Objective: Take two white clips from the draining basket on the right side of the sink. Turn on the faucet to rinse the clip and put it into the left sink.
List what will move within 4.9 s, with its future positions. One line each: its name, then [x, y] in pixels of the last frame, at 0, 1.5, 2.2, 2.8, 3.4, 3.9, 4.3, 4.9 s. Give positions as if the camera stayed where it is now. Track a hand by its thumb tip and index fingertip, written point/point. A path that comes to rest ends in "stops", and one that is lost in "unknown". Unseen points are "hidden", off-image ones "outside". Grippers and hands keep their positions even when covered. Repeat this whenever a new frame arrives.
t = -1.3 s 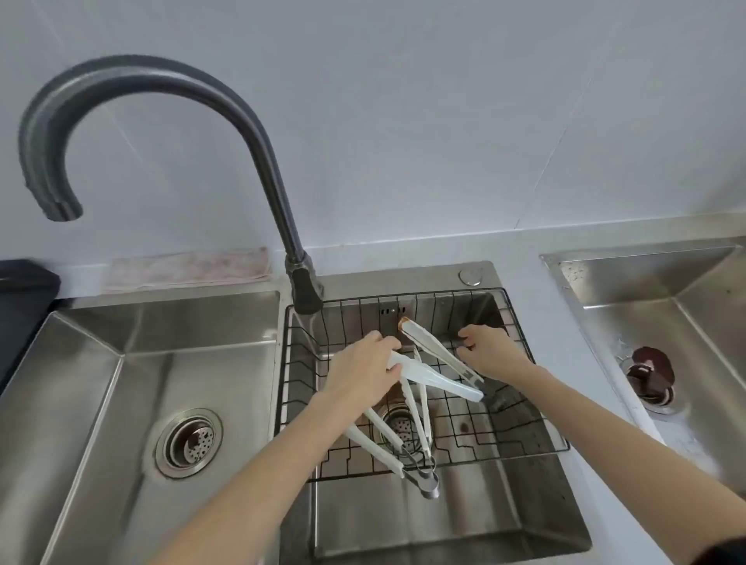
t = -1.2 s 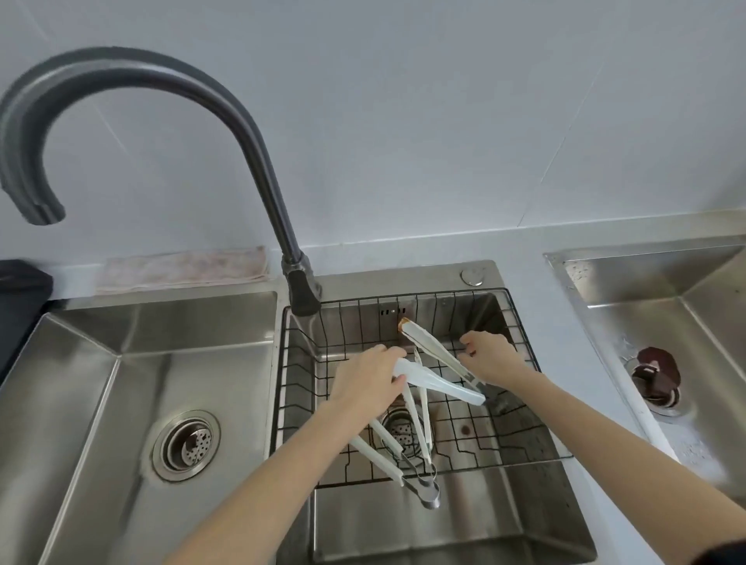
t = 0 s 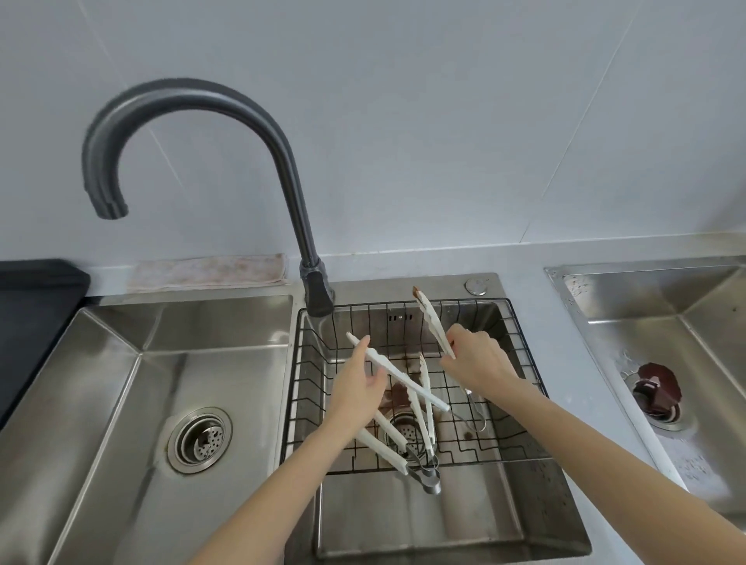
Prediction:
white kitchen tongs: [422, 370] [163, 362] [166, 361] [164, 379] [153, 390] [130, 356] [114, 351] [126, 368]
dark gray faucet lever: [318, 296] [299, 284] [316, 295] [300, 301] stops
left hand: [385, 362]/[368, 327] [140, 354]/[128, 313] [145, 354]/[130, 315] [138, 373]/[129, 330] [132, 383]/[131, 354] [100, 354]/[103, 328] [88, 354]/[83, 327] [97, 356]/[112, 356]
right hand: [445, 354]/[447, 348] [270, 296]/[287, 281] [306, 289]/[315, 288] [223, 317]/[239, 305] [187, 321]/[166, 326] [177, 313]/[175, 299] [174, 323]/[157, 314] [154, 291]/[151, 307]

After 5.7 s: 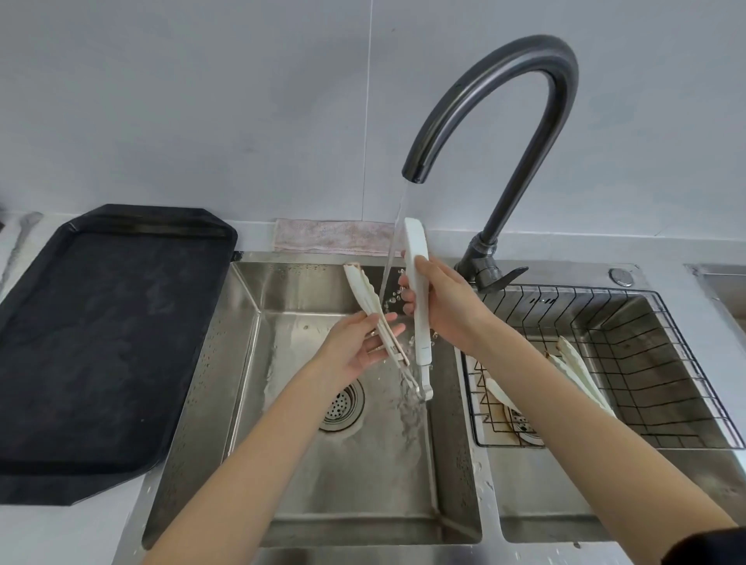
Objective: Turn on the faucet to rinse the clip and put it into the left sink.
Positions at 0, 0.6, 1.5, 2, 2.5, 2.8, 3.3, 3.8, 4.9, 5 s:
white kitchen tongs: [402, 320] [409, 314] [395, 352] [406, 334] [362, 328] [369, 317] [365, 360] [370, 399] [366, 420] [368, 419]
left hand: [381, 316]/[390, 310] [390, 306]/[390, 290] [389, 296]/[396, 292] [402, 243]/[408, 260] [321, 263]/[329, 262] [325, 277]/[332, 273] [341, 343]/[329, 309] [347, 377]/[339, 359] [352, 382]/[346, 356] [358, 379]/[351, 349]
right hand: [414, 258]/[402, 264] [429, 266]/[410, 267] [410, 334]/[396, 343] [421, 315]/[405, 318] [386, 267]/[380, 273] [389, 252]/[380, 259] [391, 317]/[383, 319] [388, 358]/[379, 362] [375, 374]/[392, 348] [380, 371]/[395, 340]

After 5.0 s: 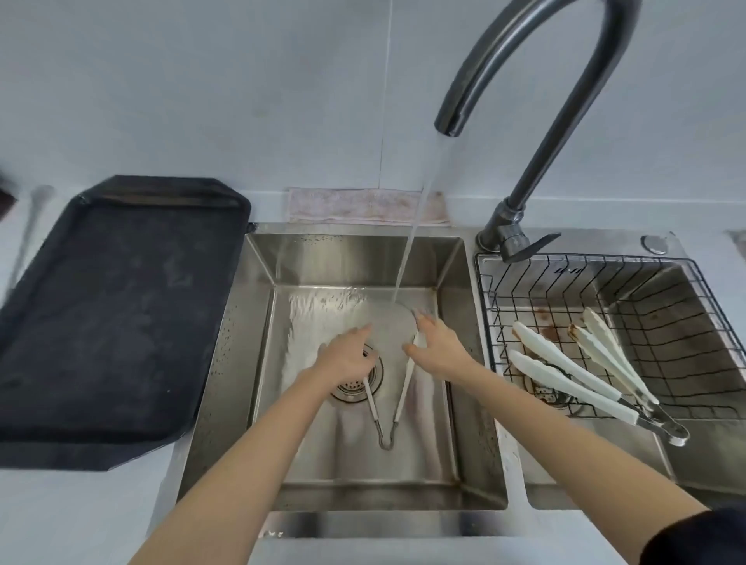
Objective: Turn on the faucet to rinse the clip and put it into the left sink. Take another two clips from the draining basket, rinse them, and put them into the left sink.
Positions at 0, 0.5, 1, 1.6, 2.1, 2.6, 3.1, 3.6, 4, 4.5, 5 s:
white kitchen tongs: [589, 383] [589, 383] [589, 383] [593, 387] [607, 376] [547, 363] [429, 364] [375, 343] [370, 321] [373, 323] [377, 329]
left hand: [379, 351]/[371, 321] [456, 339]/[447, 296] [570, 364]/[554, 325] [584, 399]/[565, 363] [597, 363]/[577, 340] [522, 354]/[494, 312] [397, 371]/[389, 350] [345, 343]/[349, 329] [345, 314]/[318, 284] [363, 320]/[352, 296] [359, 322]/[354, 306]
right hand: [401, 343]/[415, 312] [495, 339]/[505, 297] [612, 357]/[607, 320] [624, 372]/[615, 362] [627, 360]/[626, 353] [562, 351]/[568, 316] [457, 330]/[440, 316] [403, 287]/[393, 284] [395, 263]/[388, 266] [408, 258]/[389, 270] [399, 274]/[399, 256]

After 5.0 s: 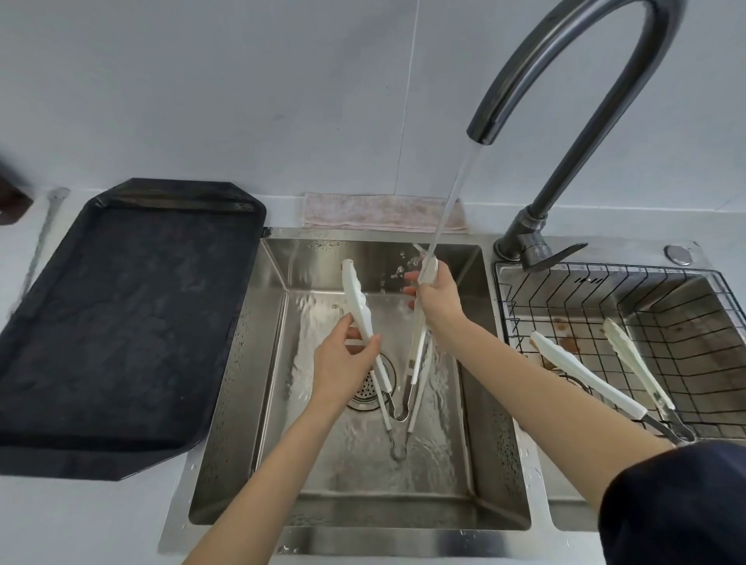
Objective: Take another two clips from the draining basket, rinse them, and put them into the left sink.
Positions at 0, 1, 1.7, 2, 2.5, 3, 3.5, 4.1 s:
white kitchen tongs: [395, 338] [457, 333] [443, 345] [443, 343] [441, 338] [414, 320] [401, 330] [400, 421]
left hand: [378, 330]/[373, 313] [438, 331]/[451, 343] [419, 279]/[430, 284] [445, 268]/[455, 262] [426, 238]/[433, 235] [347, 255]/[360, 249] [379, 318]/[373, 292] [376, 398]/[368, 380]
right hand: [418, 281]/[417, 263] [448, 246]/[478, 215] [486, 287]/[469, 296] [470, 301]/[441, 312] [468, 275]/[447, 283] [429, 210]/[428, 218] [427, 279]/[431, 275] [429, 372]/[436, 372]

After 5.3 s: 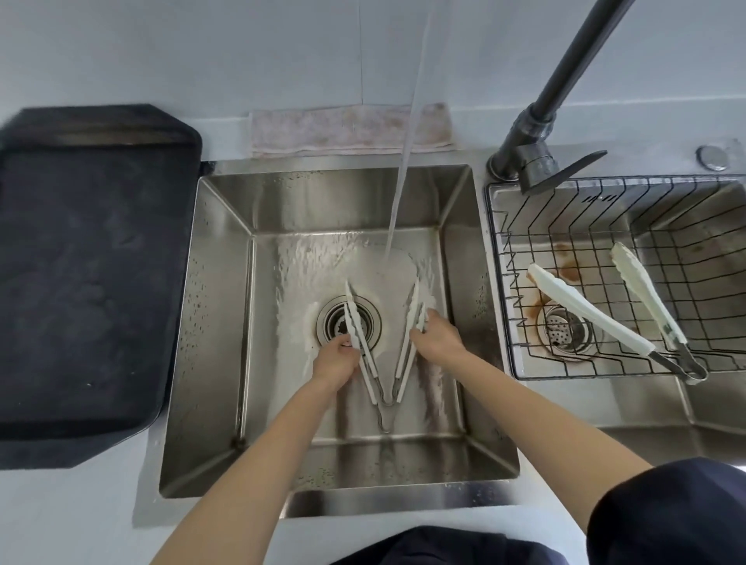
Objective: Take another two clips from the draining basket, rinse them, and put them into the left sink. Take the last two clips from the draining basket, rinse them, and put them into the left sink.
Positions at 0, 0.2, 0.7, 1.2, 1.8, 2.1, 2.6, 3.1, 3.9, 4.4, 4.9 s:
white kitchen tongs: [629, 315] [629, 315] [629, 315] [629, 315] [635, 317] [617, 317] [628, 300] [546, 313] [381, 288] [354, 258] [355, 278]
left hand: [354, 351]/[351, 335] [362, 337]/[351, 314] [428, 303]/[411, 247] [577, 310]/[560, 254] [619, 312]/[589, 290] [611, 308]/[577, 291] [617, 296]/[595, 267] [519, 310]/[497, 291] [343, 265]/[329, 242] [328, 237]/[305, 207] [308, 263]/[316, 264]
right hand: [411, 326]/[426, 310] [407, 320]/[423, 286] [479, 303]/[494, 238] [631, 314]/[641, 256] [659, 301]/[653, 278] [650, 289]/[639, 276] [667, 284]/[653, 254] [579, 293]/[580, 251] [413, 243]/[404, 236] [381, 211]/[366, 212] [376, 192]/[372, 211]

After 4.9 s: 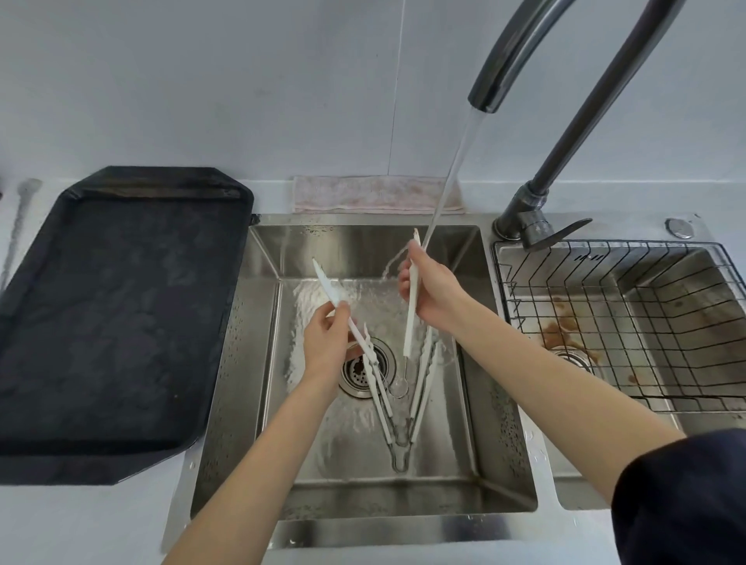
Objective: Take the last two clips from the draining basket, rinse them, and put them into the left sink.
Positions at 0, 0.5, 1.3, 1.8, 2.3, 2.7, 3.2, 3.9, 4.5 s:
white kitchen tongs: [384, 315] [396, 324] [411, 321] [450, 316] [451, 332] [435, 334] [420, 325] [428, 300] [410, 348]
left hand: [344, 300]/[350, 302] [357, 312]/[367, 313] [377, 308]/[387, 306] [420, 307]/[429, 304] [416, 304]/[429, 313] [421, 275]/[426, 282] [428, 278]/[428, 260] [439, 221]/[428, 199] [377, 286]/[376, 294]
right hand: [404, 243]/[401, 258] [416, 234]/[403, 256] [450, 241]/[429, 251] [475, 228]/[468, 209] [474, 249]/[483, 222] [483, 283]/[465, 281] [470, 291]/[450, 290] [493, 265]/[484, 255] [449, 287]/[440, 280]

